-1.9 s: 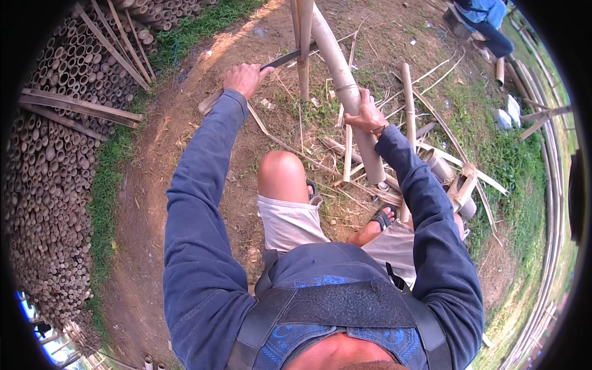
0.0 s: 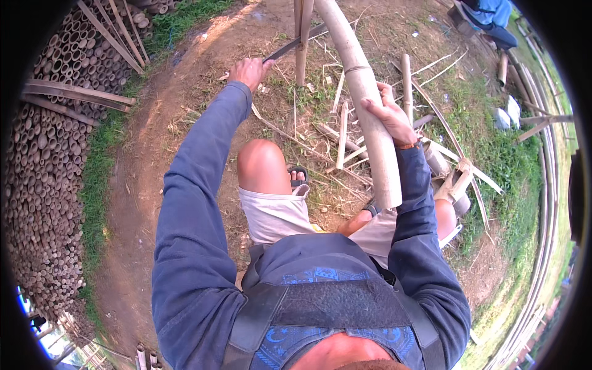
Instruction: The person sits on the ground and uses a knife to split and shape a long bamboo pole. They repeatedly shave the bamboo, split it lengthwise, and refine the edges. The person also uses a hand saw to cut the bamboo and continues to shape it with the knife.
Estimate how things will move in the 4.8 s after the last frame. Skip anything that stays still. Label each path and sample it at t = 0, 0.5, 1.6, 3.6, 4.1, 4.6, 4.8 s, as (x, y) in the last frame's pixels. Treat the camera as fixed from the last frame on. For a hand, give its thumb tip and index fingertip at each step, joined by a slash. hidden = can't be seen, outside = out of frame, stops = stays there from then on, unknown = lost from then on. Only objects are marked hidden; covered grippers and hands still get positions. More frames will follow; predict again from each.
machete with wooden handle: (285, 50) (296, 48) (297, 66) hidden (226, 111) (226, 111) (311, 102)
short thick bamboo log: (363, 88) (349, 88) (380, 123) stops
long split bamboo with node end: (302, 32) (302, 32) outside hidden hidden hidden hidden
long thin bamboo strip: hidden hidden outside hidden (475, 135) (506, 172) (506, 172)
left hand: (275, 61)/(257, 65) (284, 60)/(268, 65) (287, 79)/(274, 84) unknown
right hand: (363, 99)/(369, 83) (345, 99)/(363, 74) outside (503, 189)/(498, 186) (415, 125)/(417, 117) (269, 139)/(272, 140) (263, 127)/(266, 132)

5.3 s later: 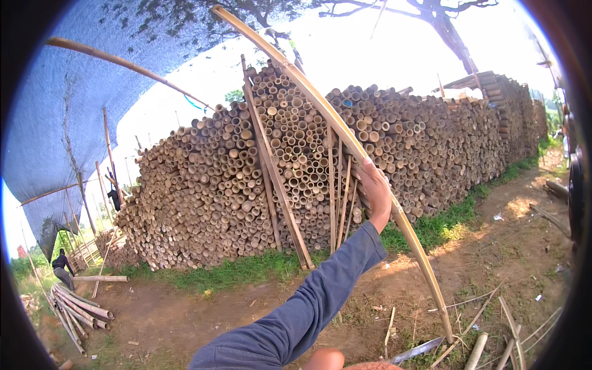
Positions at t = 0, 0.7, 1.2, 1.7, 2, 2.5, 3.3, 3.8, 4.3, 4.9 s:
machete with wooden handle: (412, 352) outside hidden hidden hidden hidden hidden outside outside outside
long split bamboo with node end: (347, 137) (427, 215) (445, 198) (451, 199) (451, 207) (465, 202) (284, 134) (303, 185) (252, 264) (332, 271)
left hand: (366, 160)/(376, 168) (397, 132)/(398, 143) (422, 114)/(418, 115) (436, 120)/(430, 125) (436, 124)/(428, 129) (459, 129)/(449, 131) (184, 38)/(197, 42) (325, 175)/(308, 174) (135, 244)/(152, 218) (193, 218)/(221, 221)
right hand: (387, 361)/(385, 363) outside unknown

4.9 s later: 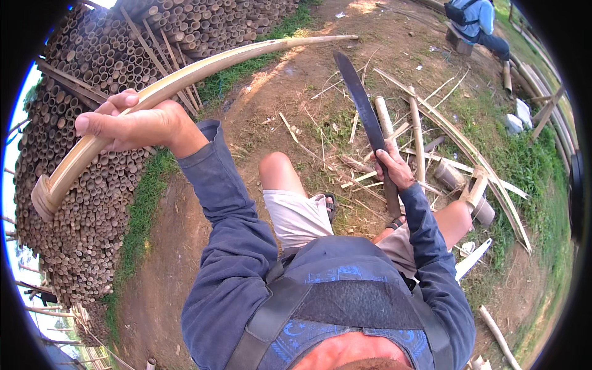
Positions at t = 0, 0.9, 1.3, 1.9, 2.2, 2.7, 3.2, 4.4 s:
machete with wooden handle: (372, 128) (185, 193) (219, 177) (305, 85) (280, 84) (317, 82) (317, 61) (319, 63)
long split bamboo with node end: (208, 68) (176, 187) (222, 194) (223, 144) (216, 130) (237, 127) (238, 90) (240, 90)
left hand: (71, 134)/(93, 122) (112, 345)/(68, 265) (154, 369)/(89, 302) (103, 333)/(75, 258) (97, 325)/(78, 257) (125, 337)/(92, 274) (76, 305)/(63, 234) (79, 294)/(66, 215)
right hand: (379, 151)/(375, 142) (289, 210)/(262, 195) (315, 197)/(306, 179) (335, 125)/(337, 114) (320, 130)/(320, 118) (338, 110)/(339, 101) (339, 86)/(341, 77) (339, 93)/(341, 85)

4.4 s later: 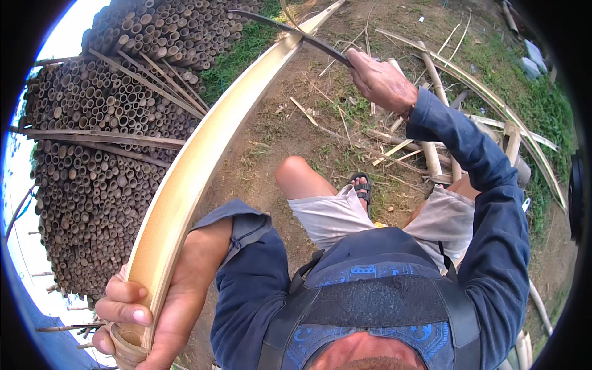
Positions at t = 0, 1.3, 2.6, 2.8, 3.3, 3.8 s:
machete with wooden handle: (314, 43) (295, 98) (312, 36) (247, 102) (310, 35) (290, 61)
long split bamboo with node end: (222, 120) (243, 210) (212, 107) (227, 88) (220, 91) (237, 109)
left hand: outside/(99, 331) outside outside/(91, 316) outside/(93, 325) (125, 368)/(95, 307) (163, 359)/outside
right hand: (349, 72)/(348, 63) (357, 141)/(346, 117) (348, 64)/(344, 53) (337, 84)/(323, 70) (351, 62)/(349, 55) (345, 85)/(340, 75)

